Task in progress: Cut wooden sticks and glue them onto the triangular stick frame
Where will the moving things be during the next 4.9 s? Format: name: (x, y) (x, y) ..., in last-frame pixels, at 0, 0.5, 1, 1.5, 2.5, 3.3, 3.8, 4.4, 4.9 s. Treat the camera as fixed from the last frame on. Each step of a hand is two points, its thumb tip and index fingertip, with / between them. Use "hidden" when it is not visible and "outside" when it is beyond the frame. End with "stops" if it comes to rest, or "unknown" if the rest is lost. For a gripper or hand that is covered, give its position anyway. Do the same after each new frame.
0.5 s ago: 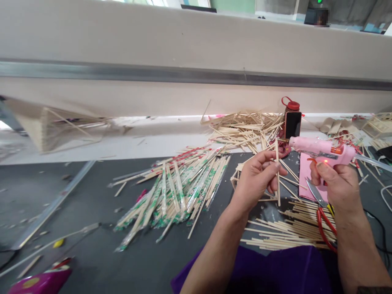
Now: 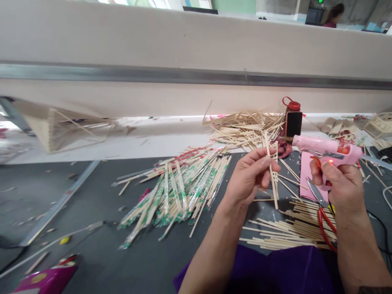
thin wooden stick: (271, 171) (212, 143) (209, 142) (210, 143) (212, 143) (218, 145) (217, 143) (215, 143) (213, 143)
pink hot glue gun: (327, 149) (324, 163) (316, 163) (314, 164) (309, 161) (311, 163) (310, 163) stops
left hand: (274, 157)/(276, 153) (217, 137)/(219, 140) (211, 135)/(212, 139) (211, 134)/(213, 140) (209, 134)/(212, 139) (220, 137)/(221, 142) (218, 135)/(219, 141) (217, 134)/(217, 142) (213, 134)/(215, 142)
right hand: (321, 164)/(316, 175) (319, 181)/(314, 187) (311, 180)/(311, 191) (307, 181)/(311, 193) (304, 177)/(308, 188) (305, 179)/(305, 186) unknown

